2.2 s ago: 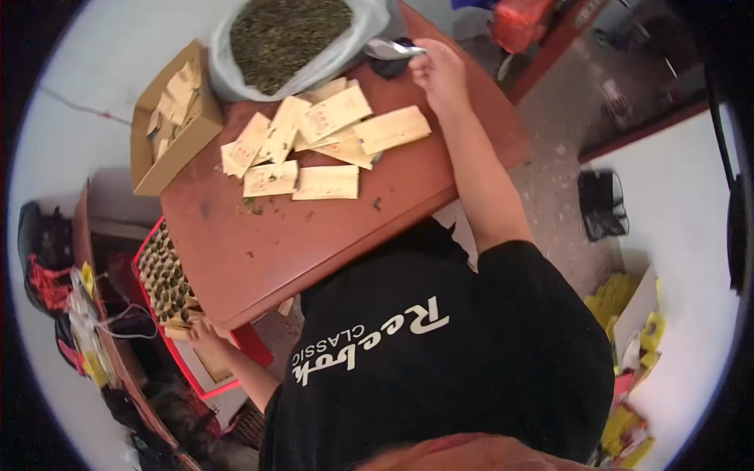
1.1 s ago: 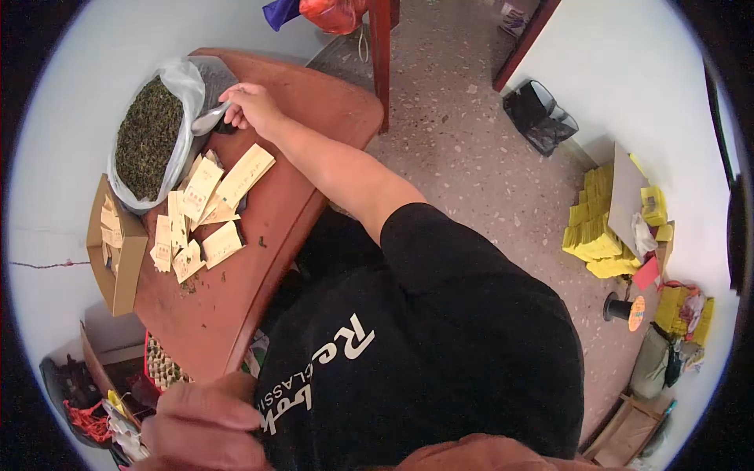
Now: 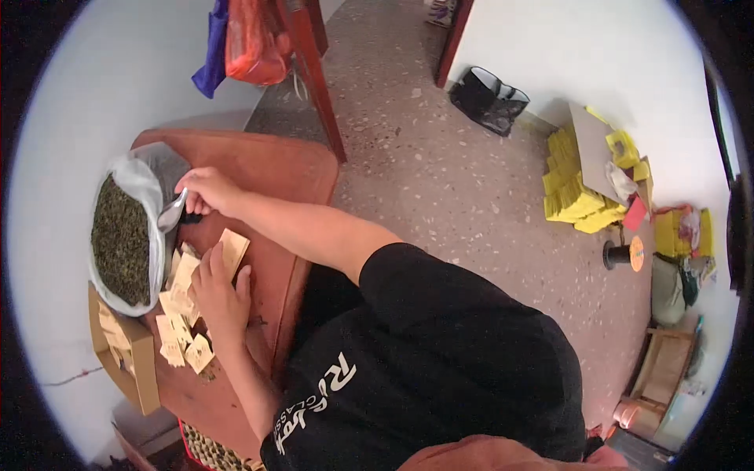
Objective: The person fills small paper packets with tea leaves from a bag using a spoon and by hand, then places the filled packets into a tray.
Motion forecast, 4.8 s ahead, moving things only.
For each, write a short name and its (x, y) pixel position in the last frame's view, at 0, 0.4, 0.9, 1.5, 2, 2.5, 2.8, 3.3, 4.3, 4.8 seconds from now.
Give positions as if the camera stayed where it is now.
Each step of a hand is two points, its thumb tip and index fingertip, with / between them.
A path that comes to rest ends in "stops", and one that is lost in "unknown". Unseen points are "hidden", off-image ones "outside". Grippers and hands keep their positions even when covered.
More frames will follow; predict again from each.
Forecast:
metal spoon: (173, 211) (173, 215) (151, 213) (99, 311) (121, 303) (117, 327) (136, 320) (131, 315) stops
tan paper packet: (185, 278) (188, 266) (162, 300) (145, 308) (148, 309) (151, 306) (161, 308) (160, 308) (164, 307) (167, 310)
left hand: (241, 271)/(217, 244) (234, 274)/(208, 243) (165, 314)/(136, 309) (147, 323)/(119, 326) (149, 330)/(121, 326) (152, 324)/(121, 322) (157, 327)/(130, 327) (163, 327)/(136, 316) (165, 328)/(140, 323) (168, 333)/(142, 325)
right hand: (184, 180)/(179, 191) (184, 184)/(179, 195) (159, 177)/(154, 190) (90, 288)/(94, 292) (103, 272)/(112, 284) (114, 318)/(118, 317) (120, 299)/(131, 307) (119, 301)/(125, 302) (118, 296)/(128, 299) (117, 289)/(127, 293)

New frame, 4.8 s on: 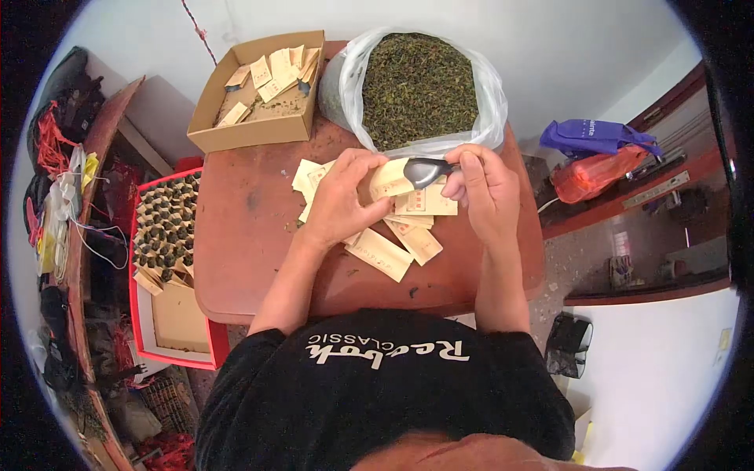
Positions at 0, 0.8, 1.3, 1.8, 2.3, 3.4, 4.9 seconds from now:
metal spoon: (431, 171) (438, 180) (441, 180) (451, 192) (463, 191) (411, 97) (432, 108)
tan paper packet: (390, 180) (400, 189) (397, 189) (405, 193) (401, 188) (352, 153) (372, 143)
left hand: (386, 200)/(383, 160) (399, 213)/(401, 169) (402, 217)/(400, 172) (401, 217)/(407, 175) (401, 215)/(401, 173) (366, 175)/(349, 137) (378, 162)/(359, 133)
right hand: (468, 153)/(450, 158) (466, 155)/(448, 164) (465, 159)/(448, 167) (464, 173)/(450, 174) (489, 182)/(476, 173) (427, 98)/(419, 90) (451, 97)/(447, 98)

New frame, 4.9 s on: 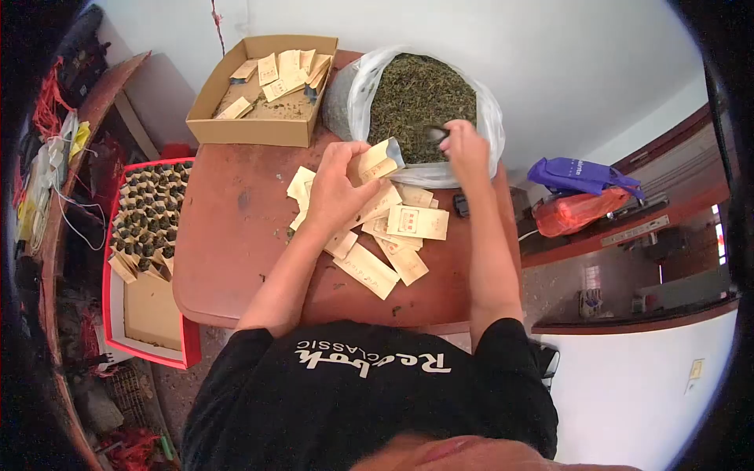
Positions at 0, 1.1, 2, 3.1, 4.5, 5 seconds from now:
metal spoon: (435, 134) (426, 142) (446, 148) (429, 141) (416, 139) (422, 140)
right hand: (455, 126)/(450, 126) (453, 125)/(437, 131) (465, 135)/(462, 137) (462, 131)/(449, 132) (441, 132)/(430, 132) (456, 127)/(441, 130)

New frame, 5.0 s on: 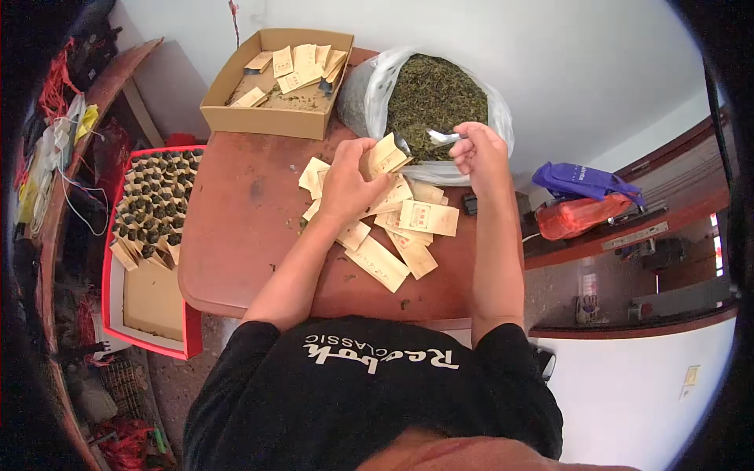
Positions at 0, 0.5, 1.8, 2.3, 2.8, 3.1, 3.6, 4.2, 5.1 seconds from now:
metal spoon: (438, 138) (409, 146) (488, 190) (483, 191) (479, 191) (478, 191) (474, 193) (473, 193) (468, 196)
tan paper packet: (386, 157) (385, 158) (145, 241) (138, 268) (144, 255) (154, 254) (157, 252) (160, 248) hidden
left hand: (386, 175)/(372, 146) (387, 176)/(374, 145) (159, 250)/(134, 236) (147, 269)/(135, 269) (145, 255)/(134, 252) (136, 244)/(132, 242) (134, 242)/(131, 241) (134, 239)/(133, 241) (214, 197)/(201, 174)
right hand: (472, 127)/(457, 129) (431, 143)/(423, 139) (516, 205)/(505, 195) (511, 204)/(502, 194) (506, 203)/(498, 193) (506, 203)/(497, 193) (503, 203)/(495, 193) stops

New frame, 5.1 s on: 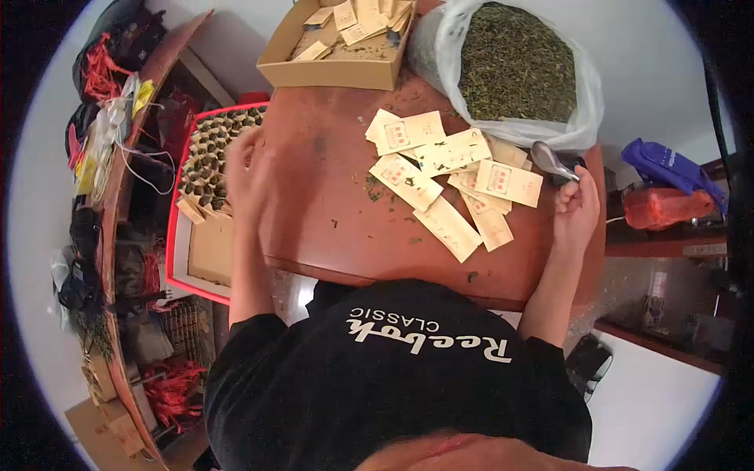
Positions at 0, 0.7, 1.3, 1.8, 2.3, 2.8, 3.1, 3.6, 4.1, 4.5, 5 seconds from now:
metal spoon: (554, 162) (551, 164) (511, 128) (507, 136) (496, 147) (503, 156) (505, 158) (500, 159) (505, 151) (521, 125) (535, 104)
tan paper packet: (410, 132) (402, 128) (412, 135) (426, 139) (434, 144) (453, 153) (458, 156) (453, 151) (443, 145) (438, 129) (443, 96)
left hand: (272, 152)/(257, 130) (390, 146)/(398, 107) (411, 162)/(404, 113) (421, 165)/(418, 117) (428, 166)/(433, 121) (449, 173)/(464, 132) (452, 176)/(468, 134) (458, 172)/(465, 135) (449, 167)/(448, 131) (447, 151)/(441, 116) (452, 117)/(440, 85)
right hand: (588, 176)/(578, 168) (587, 178)/(577, 168) (563, 150)/(546, 136) (546, 157)/(531, 143) (531, 152)/(514, 147) (533, 147)/(512, 150) (527, 151)/(506, 151) (540, 149)/(521, 158) (552, 139)/(532, 151) (546, 97)/(536, 116) (543, 75)/(537, 88)

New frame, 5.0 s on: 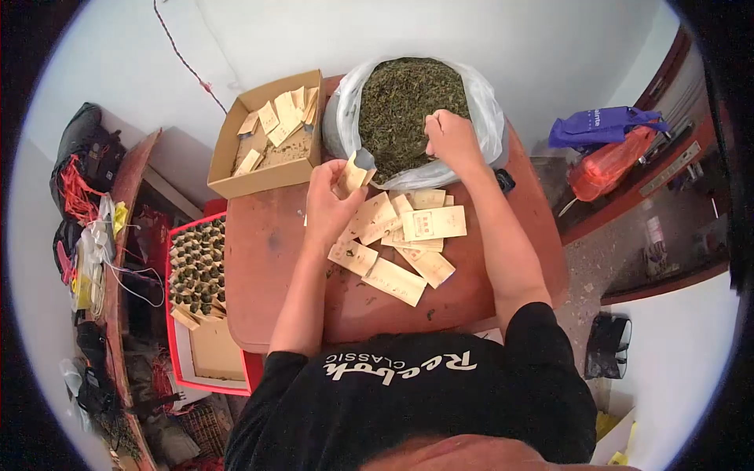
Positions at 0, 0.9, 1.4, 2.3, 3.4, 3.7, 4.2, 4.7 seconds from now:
metal spoon: (431, 146) (409, 139) (416, 151) (403, 139) (411, 136) (419, 132) (383, 159) (415, 155)
tan paper packet: (356, 172) (371, 166) (367, 170) (372, 166) (369, 171) stops
left hand: (363, 189)/(345, 166) (378, 180)/(359, 158) (370, 187)/(354, 166) (375, 183)/(358, 162) (374, 188)/(356, 167) (377, 186)/(359, 165) stops
right hand: (428, 118)/(430, 131) (423, 118)/(415, 128) (428, 122)/(431, 137) (431, 114)/(421, 124) (428, 120)/(418, 124) (438, 113)/(427, 119) (387, 147)/(388, 150) (421, 131)/(424, 141)

